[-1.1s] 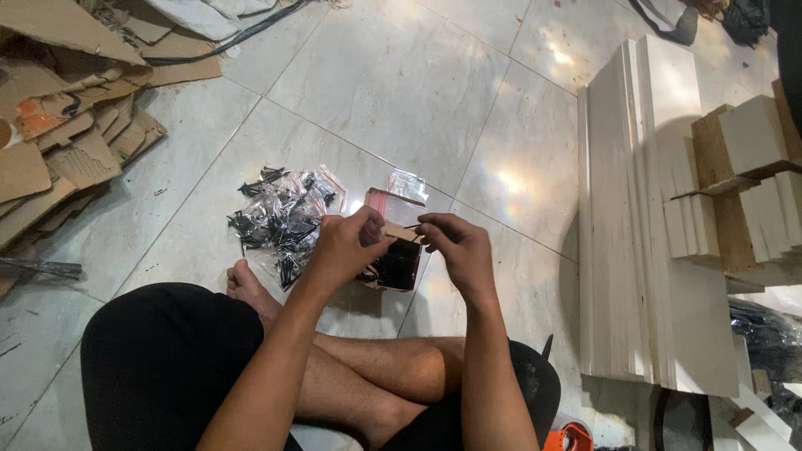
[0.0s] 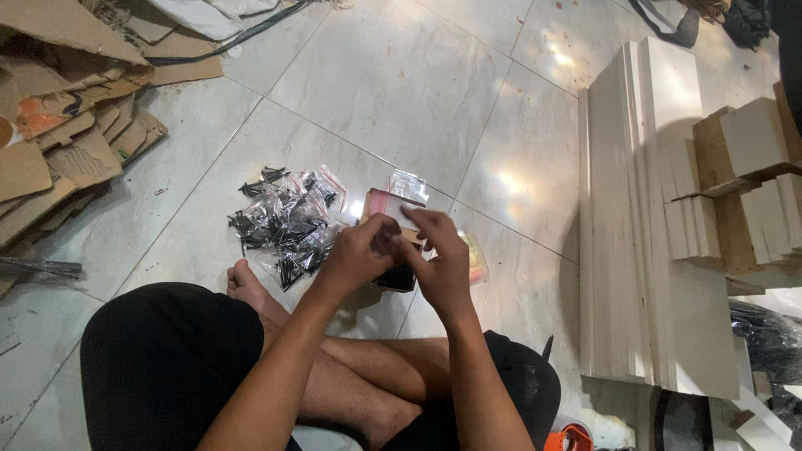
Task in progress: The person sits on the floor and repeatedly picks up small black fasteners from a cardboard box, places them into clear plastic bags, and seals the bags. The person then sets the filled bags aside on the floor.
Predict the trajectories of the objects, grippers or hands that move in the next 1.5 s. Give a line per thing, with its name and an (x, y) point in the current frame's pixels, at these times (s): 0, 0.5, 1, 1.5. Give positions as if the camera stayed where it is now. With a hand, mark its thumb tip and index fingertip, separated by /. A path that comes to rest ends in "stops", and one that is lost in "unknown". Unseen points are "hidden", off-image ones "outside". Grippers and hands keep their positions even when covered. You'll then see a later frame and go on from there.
small clear plastic bag: (385, 238) (364, 228) (366, 230) (370, 231)
left hand: (402, 248)/(397, 233) (389, 233)/(373, 221) (389, 241)/(376, 218) (389, 240)/(382, 216)
right hand: (396, 238)/(403, 210) (374, 263)/(367, 260) (371, 266)/(376, 265) (416, 228)/(421, 206)

